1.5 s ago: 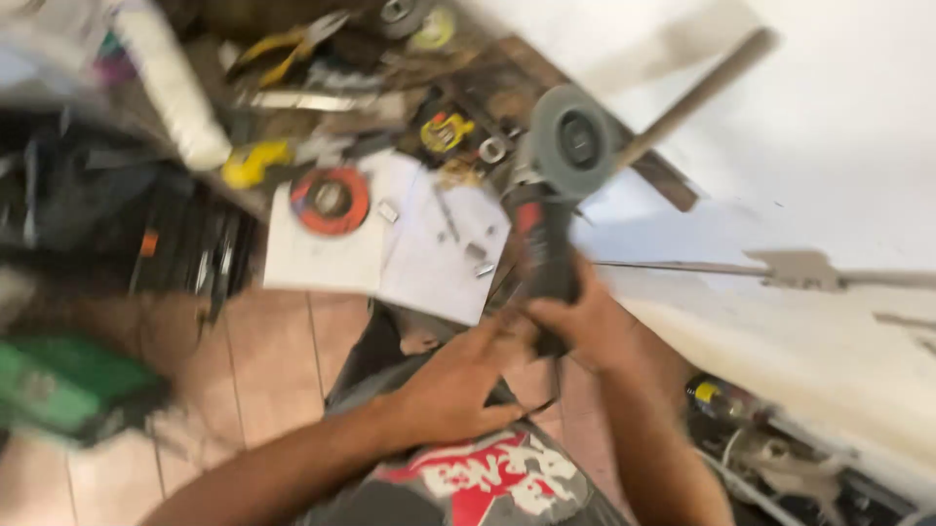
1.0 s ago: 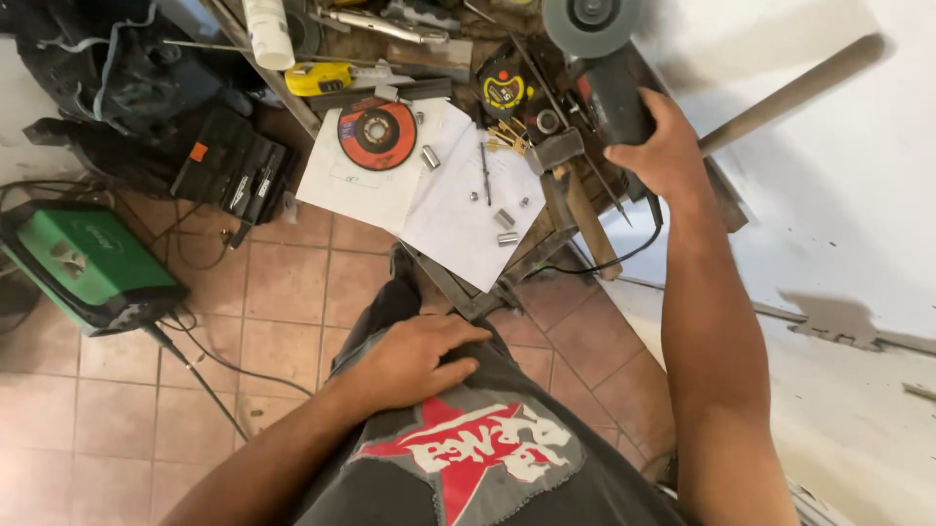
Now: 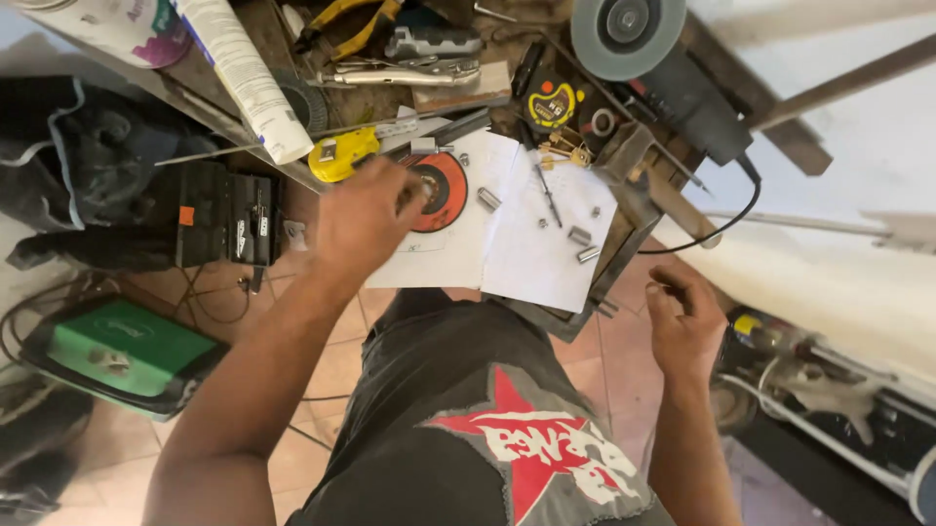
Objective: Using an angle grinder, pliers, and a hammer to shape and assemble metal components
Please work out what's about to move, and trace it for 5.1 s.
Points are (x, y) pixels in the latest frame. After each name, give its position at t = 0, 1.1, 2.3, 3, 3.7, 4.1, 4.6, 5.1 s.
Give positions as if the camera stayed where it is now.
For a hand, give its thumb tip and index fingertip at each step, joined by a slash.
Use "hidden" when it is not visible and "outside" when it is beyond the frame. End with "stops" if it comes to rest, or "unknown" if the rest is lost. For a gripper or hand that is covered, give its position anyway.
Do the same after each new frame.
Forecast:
yellow-handled pliers: (355, 20) (355, 20) (622, 210) (567, 292) (539, 277) (549, 285) (585, 319) (613, 333)
short steel cylinder: (423, 145) (444, 211) (437, 210) (497, 244) (526, 281) (509, 266) (505, 250) (528, 273)
small steel ring: (543, 224) (543, 224) (543, 224) (543, 224) (543, 224) (551, 234) (552, 277) (564, 292)
left hand: (426, 197)/(414, 188) (445, 209)/(448, 193) (422, 202)/(430, 191) (514, 256)/(520, 241) (545, 283)/(521, 278) (516, 274)/(528, 266) (492, 243)/(499, 237) (520, 278)/(528, 255)
right hand: (654, 286)/(660, 272) (631, 208)/(634, 197) (640, 201)/(639, 154) (564, 336)/(543, 304) (562, 320)/(532, 298) (566, 316)/(542, 293) (584, 350)/(587, 301) (623, 367)/(625, 307)

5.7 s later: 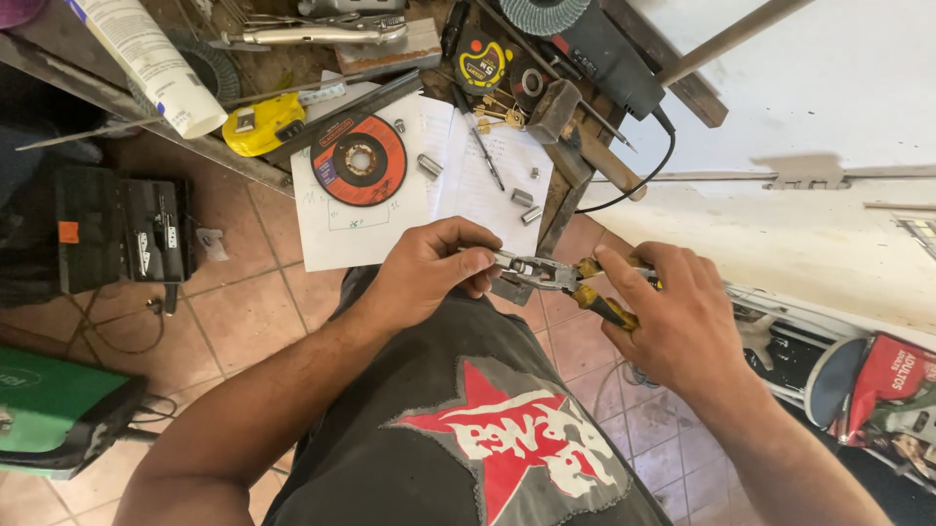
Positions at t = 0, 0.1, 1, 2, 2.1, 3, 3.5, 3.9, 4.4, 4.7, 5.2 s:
yellow-handled pliers: (582, 282) (585, 283) (587, 275) (543, 250) (553, 228) (563, 156) (556, 154) (554, 217) (498, 200) (486, 184) (492, 193)
short steel cylinder: (499, 259) (500, 259) (492, 267) (442, 240) (448, 230) (463, 222) (463, 228) (470, 218) (465, 201) (463, 173) (474, 181)
small steel ring: (513, 263) (516, 265) (510, 269) (525, 151) stops
left hand: (491, 257)/(497, 247) (492, 257)/(498, 251) (492, 279)/(503, 266) (449, 248)/(449, 230) (456, 245)/(460, 228) (466, 234)/(475, 224) (467, 239)/(474, 231) (467, 233)/(478, 218) (483, 209)/(464, 201) (473, 178)/(454, 174) (481, 187)/(466, 183)
right hand: (605, 306)/(604, 252) (606, 300)/(603, 248) (651, 291)/(602, 228) (541, 296)/(538, 240) (560, 264)/(563, 210) (587, 180)/(573, 142) (588, 186)/(566, 138) (569, 249)/(552, 209) (497, 248)/(478, 204) (474, 231)/(472, 192) (482, 233)/(480, 196)

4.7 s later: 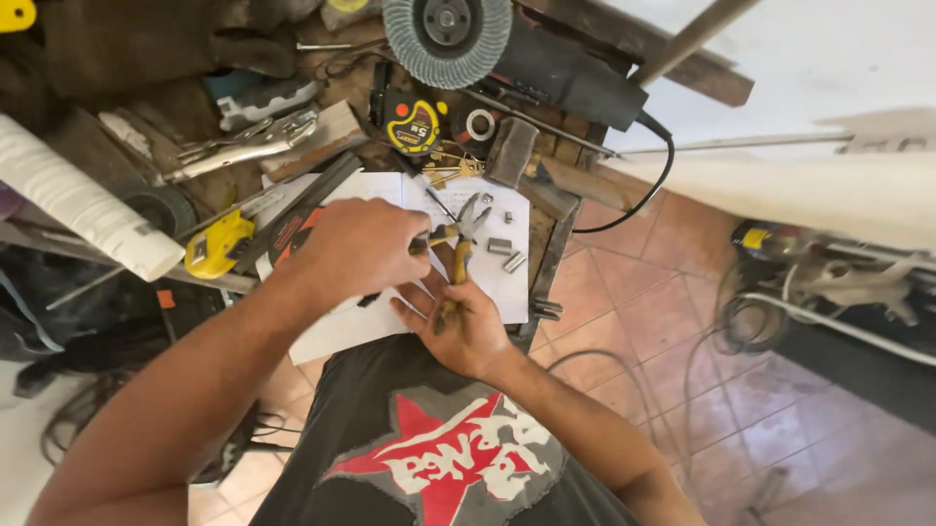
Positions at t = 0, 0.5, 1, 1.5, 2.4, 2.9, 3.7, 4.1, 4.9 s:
yellow-handled pliers: (450, 245) (463, 251) (461, 248) (457, 244) (458, 247) (486, 284) (533, 332) (634, 197) (613, 272)
short steel cylinder: (418, 244) (433, 249) (424, 247) (421, 233) (424, 245) (448, 288) (453, 337) (460, 199) (437, 232)
small steel ring: (487, 199) (487, 199) (487, 199) (487, 199) (496, 205) (510, 221) hidden hidden hidden
left hand: (426, 251)/(413, 243) (439, 257)/(428, 250) (433, 252)/(416, 250) (435, 242)/(410, 235) (430, 260)/(416, 249) (455, 308)/(442, 291) (476, 345)/(468, 349) (469, 203)/(469, 188) (449, 240)/(443, 230)
right hand: (448, 296)/(440, 254) (458, 295)/(454, 251) (443, 293)/(445, 250) (437, 286)/(441, 236) (446, 277)/(418, 262) (487, 315)/(436, 300) (525, 367)/(515, 318) (616, 237)/(605, 205) (601, 298)/(597, 263)

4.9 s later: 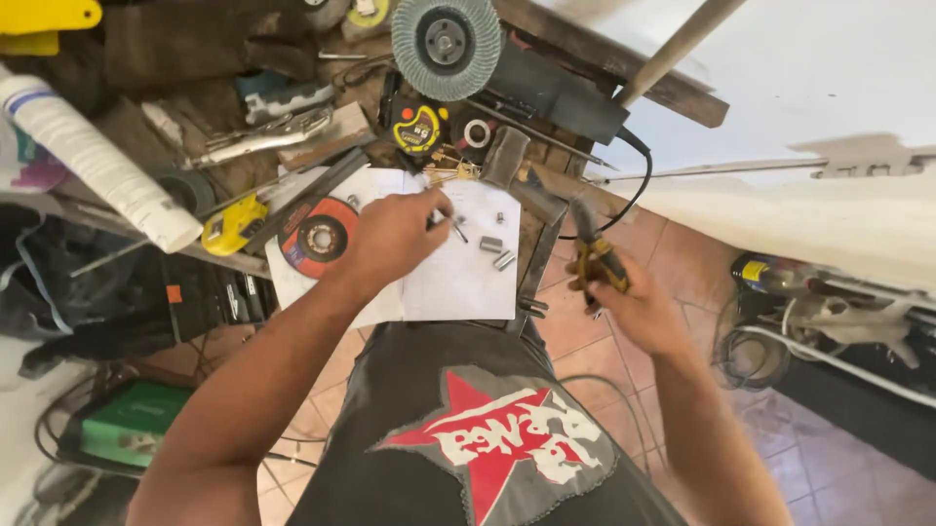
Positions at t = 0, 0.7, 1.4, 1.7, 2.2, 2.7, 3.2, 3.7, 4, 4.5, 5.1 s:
yellow-handled pliers: (594, 256) (512, 221) (495, 222) (495, 222) (495, 222) (495, 222) (496, 225) (518, 349) (520, 334) (502, 357) (496, 348)
short steel cylinder: (437, 218) (434, 267) (417, 300) (426, 297) (423, 294) (401, 294) (412, 297) hidden hidden hidden hidden
small steel ring: hidden (470, 252) (444, 281) (431, 296) (435, 288) (475, 273) (475, 273) (475, 273) (482, 274) (483, 290) (483, 290)
left hand: (448, 225)/(443, 217) (436, 276)/(444, 254) (419, 311)/(429, 285) (429, 312)/(434, 283) (425, 307)/(434, 277) (408, 304)/(407, 283) (417, 310)/(422, 284) (467, 290)/(476, 268) (467, 287)/(469, 274) (473, 283)/(473, 278) (472, 280)/(472, 281)
right hand: (585, 284)/(581, 252) (517, 252)/(529, 205) (464, 269)/(465, 258) (434, 299)/(431, 286) (436, 308)/(438, 266) (542, 208)/(545, 188) (510, 248)/(530, 202) (539, 366)/(528, 328) (533, 383)/(519, 333) (519, 402)/(500, 355) (511, 394)/(490, 347)

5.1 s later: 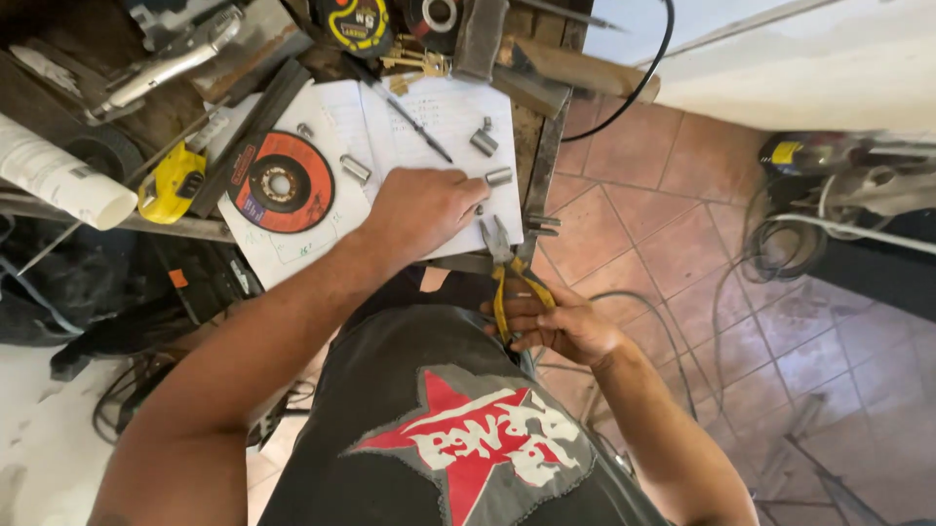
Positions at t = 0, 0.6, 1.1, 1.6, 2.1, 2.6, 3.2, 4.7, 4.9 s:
yellow-handled pliers: (510, 275) (500, 272) (500, 272) (504, 274) (555, 301) (534, 328) (506, 352) (266, 470) (270, 464)
short steel cylinder: hidden hidden hidden (456, 200) (446, 264) (447, 291) (457, 288) (429, 297) (426, 296)
small steel ring: (480, 210) (481, 213) (480, 213) (482, 219) (448, 276) (441, 316) (411, 339) (236, 414) (240, 407)
left hand: (470, 200)/(470, 202) (469, 208)/(469, 203) (468, 212)/(469, 206) (460, 199)/(469, 190) (446, 271)/(462, 250) (440, 305)/(451, 289) (445, 304)/(455, 282) (435, 314)/(441, 293) (432, 310)/(439, 289)
right hand: (536, 324)/(504, 276) (523, 320)/(491, 275) (523, 323)/(491, 277) (531, 315)/(502, 274) (586, 331)/(582, 274) (621, 349)/(580, 287) (592, 346)/(563, 309) (502, 424)/(410, 383) (506, 408)/(416, 379)

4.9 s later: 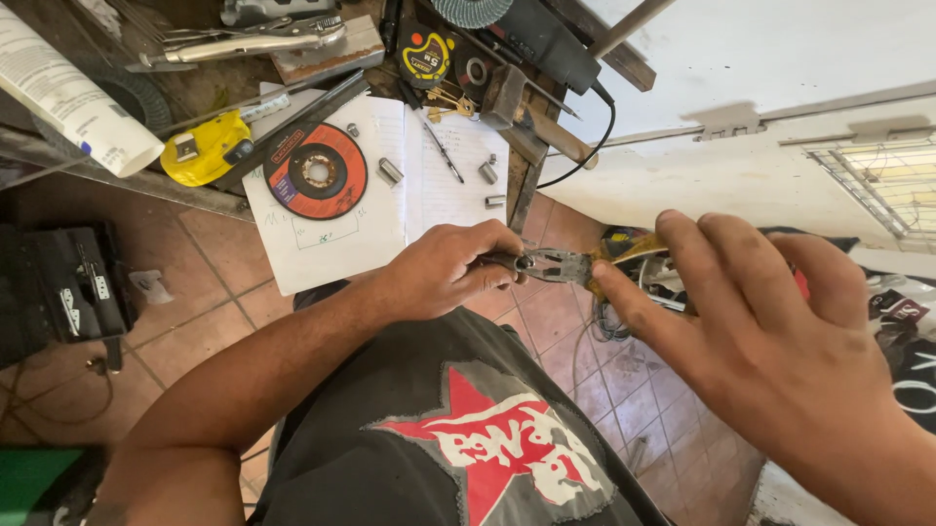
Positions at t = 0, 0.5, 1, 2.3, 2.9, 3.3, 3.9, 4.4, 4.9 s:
yellow-handled pliers: (603, 270) (596, 272) (545, 303) (568, 312) (601, 327) (599, 322) (598, 309) (594, 306) (593, 297)
short steel cylinder: (505, 262) (467, 223) (495, 251) (505, 275) (502, 326) (502, 319) (497, 309) (494, 303) (485, 288)
small steel ring: (522, 263) (529, 239) (508, 253) (512, 287) (524, 327) (523, 321) (519, 310) (507, 306) (506, 236)
left hand: (508, 274)/(519, 255) (493, 242)/(497, 217) (534, 271)/(541, 244) (494, 283)/(501, 264) (497, 338)/(498, 319) (498, 330)/(503, 312) (495, 322)/(500, 304) (495, 317)/(506, 302) (495, 303)/(503, 294)
right hand: (679, 272)/(614, 261) (607, 309)/(590, 252) (541, 342)/(542, 286) (577, 331)/(571, 300) (632, 316)/(602, 314) (637, 323)/(603, 309) (662, 300)/(601, 296) (661, 296)/(593, 294) (708, 390)/(601, 278)

